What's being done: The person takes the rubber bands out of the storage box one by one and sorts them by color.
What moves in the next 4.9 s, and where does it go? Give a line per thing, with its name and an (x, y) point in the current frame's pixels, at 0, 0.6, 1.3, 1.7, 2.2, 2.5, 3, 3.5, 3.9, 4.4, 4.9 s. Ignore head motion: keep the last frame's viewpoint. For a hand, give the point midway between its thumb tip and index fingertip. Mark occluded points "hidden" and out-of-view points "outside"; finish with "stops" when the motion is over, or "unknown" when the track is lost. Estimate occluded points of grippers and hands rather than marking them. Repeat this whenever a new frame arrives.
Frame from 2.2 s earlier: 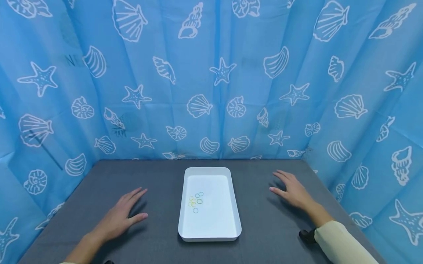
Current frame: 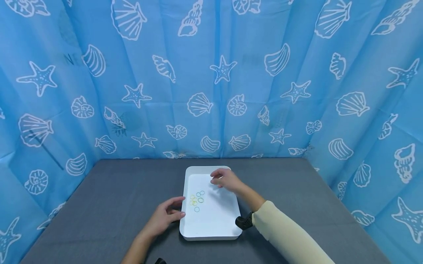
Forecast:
blue rubber band: (202, 192) (202, 192) (202, 193) (202, 193) (204, 191) (206, 189) (213, 177) (227, 173) (235, 178) (240, 180) (240, 178)
right hand: (215, 179) (206, 186) (206, 193) (207, 193) (208, 190) (211, 187) (218, 176) (232, 171) (240, 176) (245, 179) (245, 178)

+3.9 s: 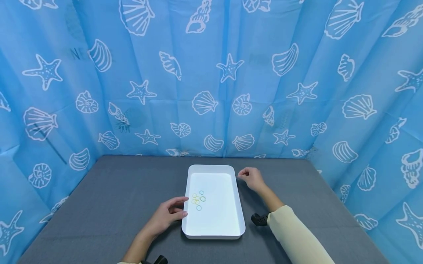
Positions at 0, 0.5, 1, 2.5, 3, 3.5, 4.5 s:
right hand: (243, 176) (248, 179) (248, 178) (227, 165) (213, 176) (206, 187) (207, 193)

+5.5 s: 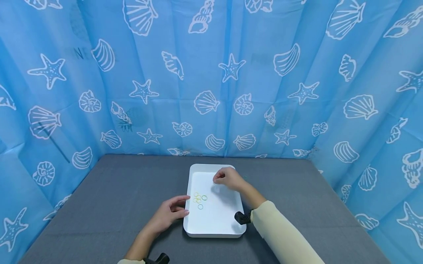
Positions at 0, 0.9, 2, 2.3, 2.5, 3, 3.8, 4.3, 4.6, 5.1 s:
blue rubber band: (214, 183) (241, 183) (248, 182) stops
right hand: (219, 182) (246, 181) (253, 181) (251, 181) (251, 181) (252, 177) (229, 170) (211, 184) (208, 192) (208, 198)

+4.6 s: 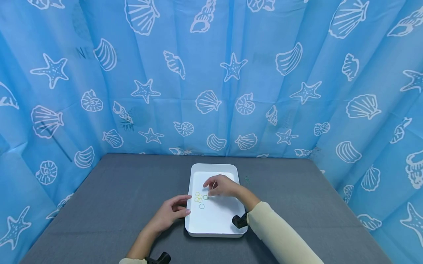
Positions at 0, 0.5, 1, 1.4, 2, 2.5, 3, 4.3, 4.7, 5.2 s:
green rubber band: (206, 197) (206, 197) (205, 197) (206, 197) (208, 196) (208, 195) (213, 186) (245, 182) (249, 184) (249, 185)
right hand: (210, 191) (209, 197) (210, 198) (211, 197) (211, 195) (212, 193) (217, 185) (250, 180) (253, 183) (253, 183)

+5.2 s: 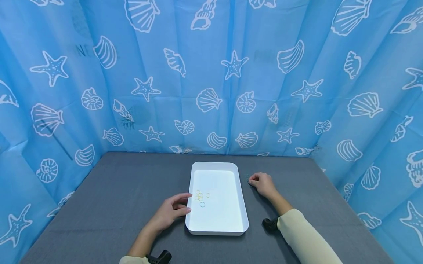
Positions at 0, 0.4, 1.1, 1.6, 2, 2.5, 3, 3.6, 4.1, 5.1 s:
yellow rubber band: (208, 195) (208, 195) (208, 195) (208, 195) (208, 195) (208, 195) (207, 195) (208, 196) (209, 195) (228, 178)
right hand: (254, 182) (254, 181) (249, 170) (231, 167) (216, 176) (210, 192) (212, 196) (212, 195) (213, 192) (231, 176)

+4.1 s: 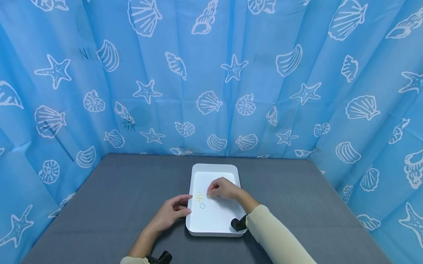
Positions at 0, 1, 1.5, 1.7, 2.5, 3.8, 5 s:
yellow rubber band: (209, 196) (228, 180) (240, 179) (244, 179) (252, 177) stops
right hand: (213, 194) (231, 178) (245, 177) (249, 176) (257, 176) (256, 171) (216, 174)

